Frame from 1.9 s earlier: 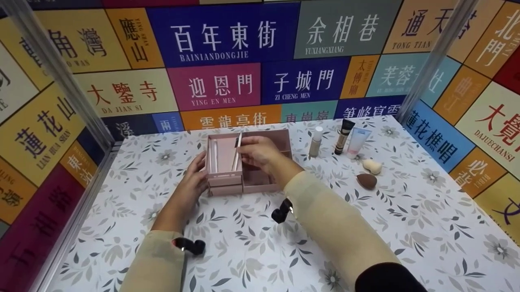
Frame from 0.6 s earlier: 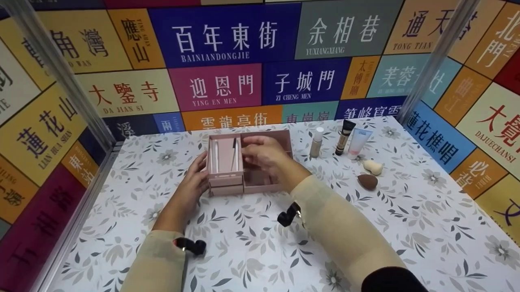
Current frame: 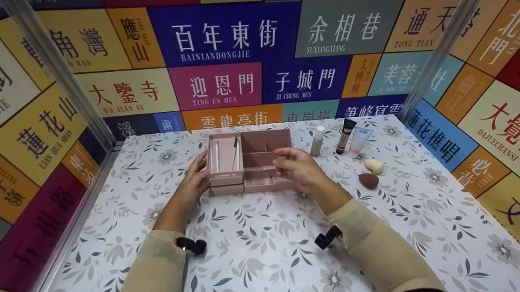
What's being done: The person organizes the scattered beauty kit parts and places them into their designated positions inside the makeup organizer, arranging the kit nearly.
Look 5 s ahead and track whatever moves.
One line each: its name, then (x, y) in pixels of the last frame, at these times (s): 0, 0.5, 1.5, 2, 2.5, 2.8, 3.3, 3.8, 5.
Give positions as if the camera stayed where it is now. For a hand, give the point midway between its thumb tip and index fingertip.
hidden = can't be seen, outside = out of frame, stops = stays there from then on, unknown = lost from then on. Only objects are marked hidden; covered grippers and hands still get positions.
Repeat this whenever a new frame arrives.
brown makeup sponge: (368, 180) (368, 180) (368, 180) (368, 180) (368, 180) (365, 178) (336, 171) (298, 164) (258, 169)
right hand: (279, 154) (316, 153) (375, 157) (381, 162) (374, 172) (371, 170) (345, 164) (307, 158) (265, 162)

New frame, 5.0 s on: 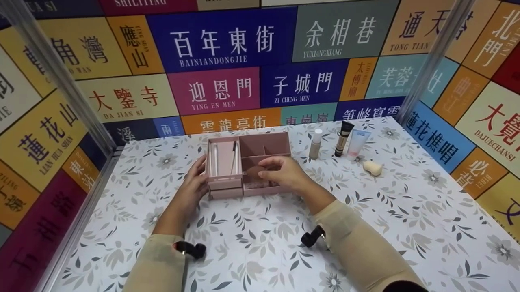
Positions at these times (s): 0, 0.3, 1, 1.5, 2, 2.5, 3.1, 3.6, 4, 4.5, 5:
brown makeup sponge: (256, 172) (255, 176) (256, 184) stops
right hand: (264, 165) (264, 170) (263, 176) (265, 175) (283, 156) (325, 149) (359, 144) (373, 148) (377, 153) (379, 161) (378, 156)

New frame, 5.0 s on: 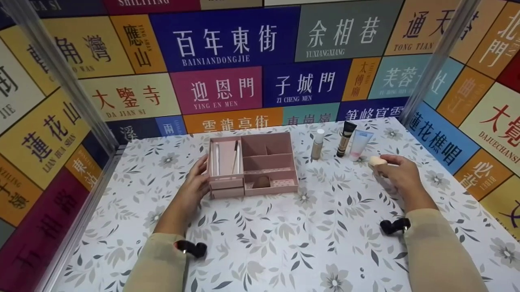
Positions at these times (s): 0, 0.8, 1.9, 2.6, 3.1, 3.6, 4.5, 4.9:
cream makeup sponge: (377, 162) (346, 160) (283, 158) (281, 171) (279, 177) (281, 182) stops
right hand: (381, 157) (352, 156) (292, 156) (289, 168) (289, 174) (288, 176) (320, 139) (353, 126)

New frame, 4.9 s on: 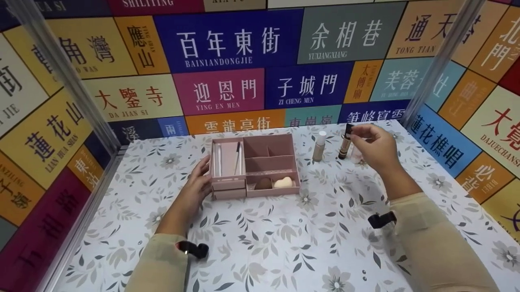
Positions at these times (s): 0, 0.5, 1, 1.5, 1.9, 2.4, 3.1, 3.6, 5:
light blue and pink tube: (362, 146) (362, 146) (362, 146) (363, 146) (364, 148) (358, 146) (327, 148) (298, 145) (252, 149)
right hand: (356, 129) (382, 122) (375, 130) (374, 134) (377, 133) (370, 133) (341, 133) (310, 129) (262, 139)

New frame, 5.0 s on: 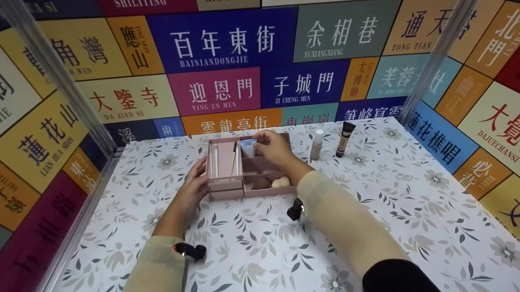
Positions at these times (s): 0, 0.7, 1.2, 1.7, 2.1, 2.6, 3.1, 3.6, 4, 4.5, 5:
black and beige tube: (344, 140) (344, 140) (344, 140) (344, 140) (344, 140) (344, 140) (344, 140) (344, 140) (344, 141) (341, 142) (322, 141)
right hand: (258, 138) (264, 137) (292, 140) (323, 148) (339, 147) (353, 139) (356, 126) (352, 124) (352, 125) (350, 122) (331, 120)

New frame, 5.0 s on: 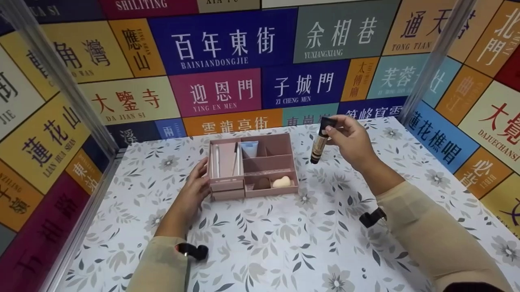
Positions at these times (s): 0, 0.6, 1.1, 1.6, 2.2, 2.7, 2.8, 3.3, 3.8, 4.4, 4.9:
black and beige tube: (322, 140) (289, 134) (270, 133) (264, 143) stops
right hand: (331, 120) (298, 115) (280, 115) (271, 129) (269, 136) (281, 133) (286, 133) (312, 134) (325, 137) stops

